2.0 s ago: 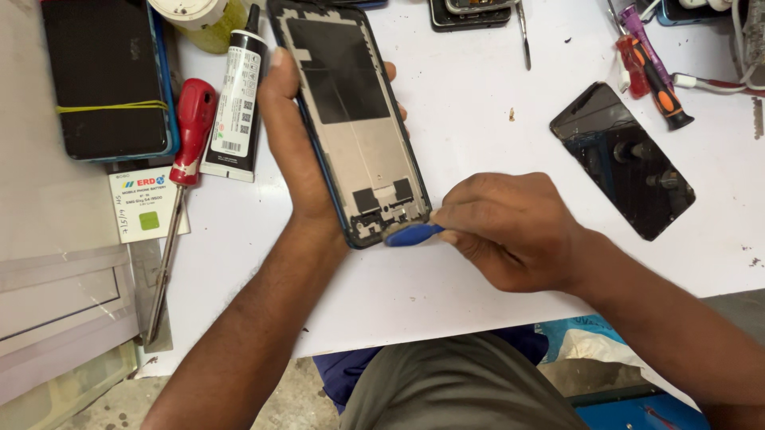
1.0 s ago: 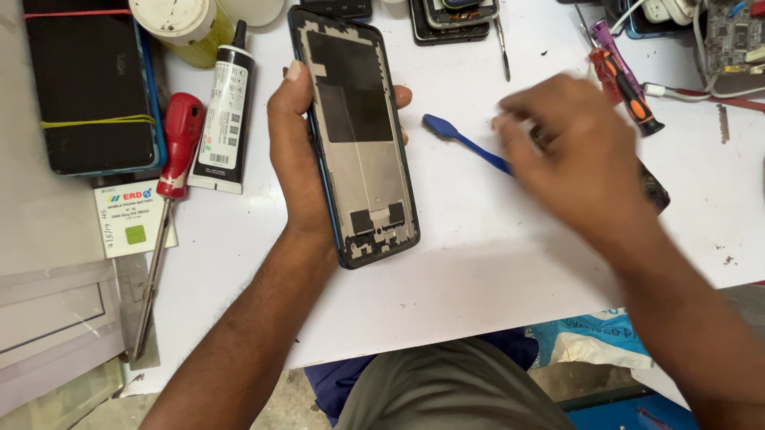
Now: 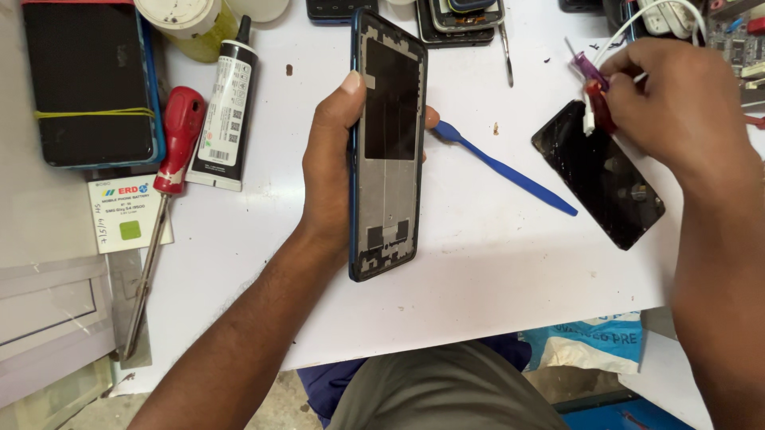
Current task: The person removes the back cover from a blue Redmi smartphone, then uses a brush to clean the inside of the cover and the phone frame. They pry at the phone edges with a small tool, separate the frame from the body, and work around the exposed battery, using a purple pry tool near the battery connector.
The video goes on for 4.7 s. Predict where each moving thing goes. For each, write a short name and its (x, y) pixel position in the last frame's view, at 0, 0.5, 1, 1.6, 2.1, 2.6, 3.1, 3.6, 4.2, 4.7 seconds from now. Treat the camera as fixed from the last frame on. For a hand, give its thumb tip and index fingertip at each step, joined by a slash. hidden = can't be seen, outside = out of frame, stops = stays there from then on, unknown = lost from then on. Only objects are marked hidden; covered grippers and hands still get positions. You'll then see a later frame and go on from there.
blue Redmi smartphone: (387, 146) (387, 148) (388, 148) (382, 186) (406, 222) (410, 222) (402, 221) (407, 199) (434, 191) (433, 187)
SIM ejector pin with black cord loop: hidden hidden hidden (525, 111) (485, 94) (477, 106) (487, 81) (497, 95) (542, 120) (541, 125)
left hand: (353, 86)/(417, 110) (353, 85)/(419, 103) (354, 88)/(420, 107) (368, 86)/(444, 121) (434, 131)/(451, 151) (443, 135)/(449, 161) (418, 115)/(456, 163) (392, 82)/(426, 157) (442, 117)/(444, 146) (443, 121)/(439, 140)
right hand: (623, 82)/(618, 71) (629, 59)/(623, 43) (635, 53)/(636, 49) (574, 73)/(554, 84) (505, 82)/(491, 98) (498, 63)/(505, 74) (472, 106)/(466, 116) (512, 89)/(506, 88) (533, 120)/(531, 117) (530, 125)/(529, 122)

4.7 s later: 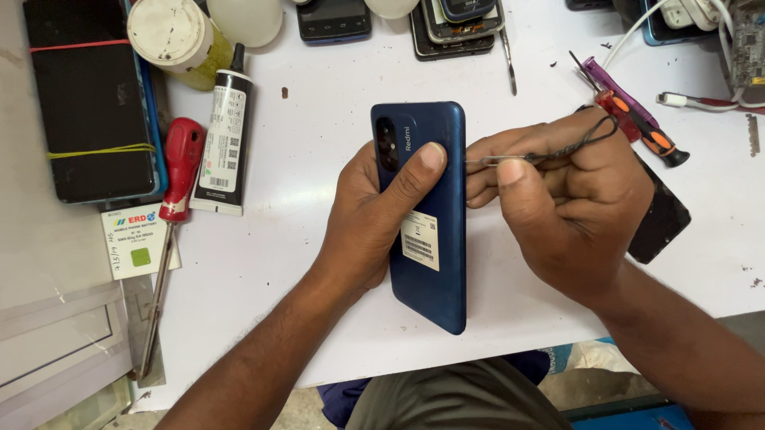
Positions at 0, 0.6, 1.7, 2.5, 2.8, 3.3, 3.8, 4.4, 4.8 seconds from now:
blue Redmi smartphone: (422, 216) (421, 211) (419, 208) (371, 179) (390, 197) (405, 205) (408, 211) stops
blue toothbrush: hidden hidden hidden (465, 140) (529, 88) (529, 94) stops
SIM ejector pin with black cord loop: (526, 158) (525, 158) (524, 148) (476, 134) (495, 116) (490, 105) stops
left hand: (424, 153)/(431, 163) (433, 160)/(426, 159) (429, 157)/(419, 153) (357, 120)/(365, 122) (395, 145)/(390, 133) (425, 165)/(397, 159) (436, 175)/(406, 162) stops
right hand: (515, 157)/(515, 151) (508, 161)/(514, 149) (509, 153)/(514, 142) (472, 158)/(483, 155) (496, 140)/(517, 141) (482, 145)/(470, 148) (482, 152)/(475, 159) (485, 156)/(478, 160) (479, 152)/(473, 155)

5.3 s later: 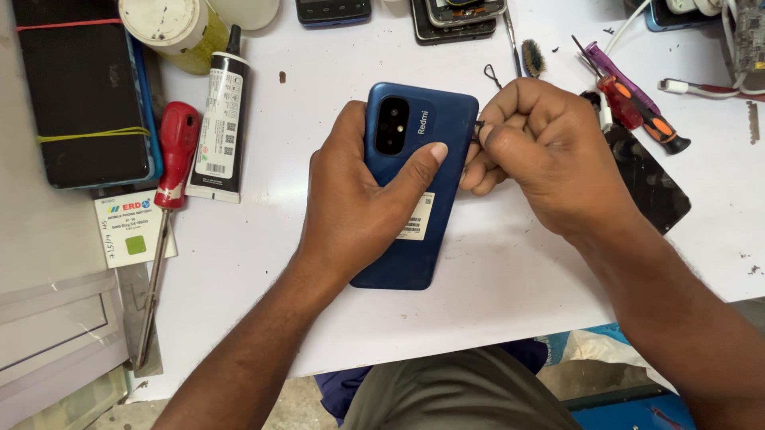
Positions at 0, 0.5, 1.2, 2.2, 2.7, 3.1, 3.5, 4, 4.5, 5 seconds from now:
blue Redmi smartphone: (410, 186) (405, 184) (403, 183) (282, 163) (305, 153) (329, 156) (391, 147) (425, 131) (434, 139) (431, 138)
black SIM card tray: (479, 130) (471, 124) (479, 118) (385, 47) (359, 34) (357, 42) stops
left hand: (438, 149)/(405, 138) (431, 145)/(401, 134) (427, 138)/(400, 127) (178, 54)/(326, 74) (204, 68)/(335, 44) (229, 67)/(354, 49) (311, 76)/(382, 72) (356, 119)/(346, 29) (369, 142)/(327, 6) (373, 135)/(331, 11)
right hand: (492, 125)/(482, 134) (481, 119)/(474, 127) (501, 107)/(494, 116) (406, 50)/(408, 49) (378, 48)/(362, 38) (421, 69)/(423, 74) (431, 145)/(407, 164) (472, 109)/(436, 134) (476, 106)/(439, 138) (467, 105)/(420, 133)

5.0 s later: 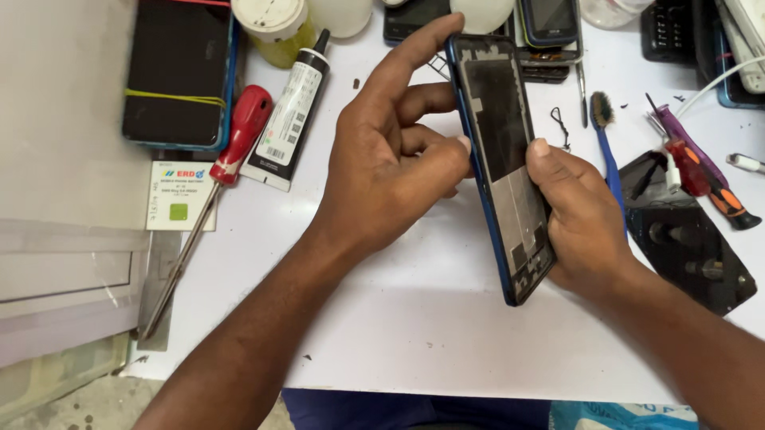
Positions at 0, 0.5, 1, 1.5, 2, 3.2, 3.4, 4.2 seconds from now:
blue Redmi smartphone: (502, 167) (500, 166) (513, 157) (492, 162) (482, 182) (478, 192) (475, 194) (469, 192)
left hand: (452, 149)/(440, 24) (457, 145)/(443, 25) (480, 148)/(492, 108) (456, 187)/(481, 151) (409, 148)/(410, 60) (392, 125)/(418, 84) (391, 125)/(413, 89) (384, 106)/(401, 97)
right hand: (541, 144)/(483, 164) (547, 144)/(494, 172) (553, 138)/(511, 167) (542, 141)/(497, 163) (535, 152)/(498, 178) (526, 164)/(507, 199) (526, 163)/(505, 201) (478, 198)/(499, 144)

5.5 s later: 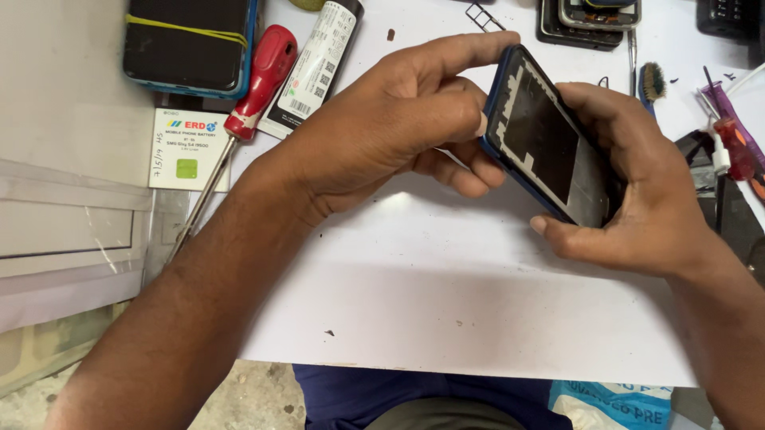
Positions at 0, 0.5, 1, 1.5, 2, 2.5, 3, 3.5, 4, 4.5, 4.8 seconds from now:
blue Redmi smartphone: (556, 143) (541, 150) (532, 154) (539, 101) (586, 86) (589, 101) (593, 106) (609, 120) (602, 122) (593, 135) (586, 139)
left hand: (481, 104)/(511, 45) (476, 132)/(512, 50) (480, 99)/(512, 65) (455, 42)/(489, 38) (494, 88)/(515, 21) (510, 143)/(526, 46) (501, 135)/(525, 64) (533, 186)/(545, 105) (543, 203)/(553, 107) (534, 212)/(529, 63) (518, 207)/(523, 46)
right hand: (541, 222)/(561, 94) (533, 228)/(552, 103) (528, 225)/(548, 104) (609, 139)/(672, 50) (722, 71)/(622, 100) (659, 81)/(592, 68) (655, 86)/(590, 109) (678, 87)/(597, 85) (676, 91)/(594, 122) (657, 99)/(576, 119) (650, 99)/(577, 127)

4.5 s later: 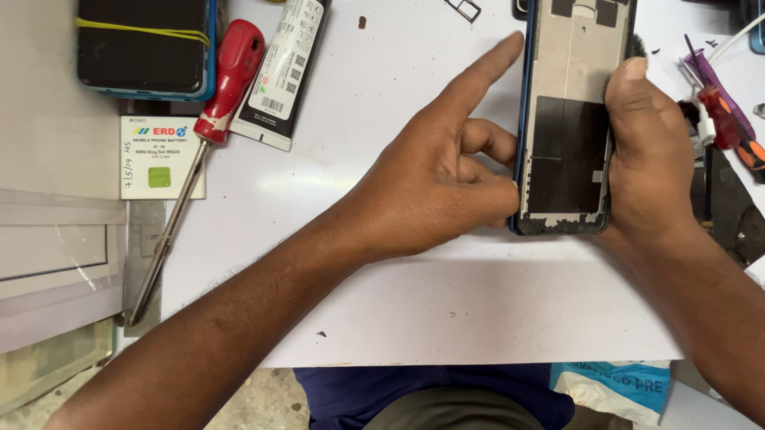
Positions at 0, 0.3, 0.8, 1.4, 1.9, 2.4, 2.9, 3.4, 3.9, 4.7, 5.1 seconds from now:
blue Redmi smartphone: (573, 110) (566, 115) (546, 129) (548, 132) (547, 131) (554, 121) (551, 126) (545, 129) (540, 137) (531, 148) (519, 160)
left hand: (517, 193)/(504, 40) (502, 189)/(496, 22) (503, 200)/outside (497, 176)/outside (507, 182)/(491, 36) (517, 203)/(508, 55) (502, 186)/(493, 24) (500, 172)/(479, 10) (500, 176)/outside (487, 138)/(466, 1) (455, 95)/(462, 16)
right hand: (635, 69)/(556, 95) (627, 70)/(558, 103) (606, 87)/(542, 118) (604, 86)/(532, 118) (598, 88)/(531, 115) (612, 85)/(543, 106) (611, 83)/(548, 118) (602, 85)/(535, 120) (587, 98)/(521, 117) (583, 106)/(524, 129) (573, 118)/(518, 140)

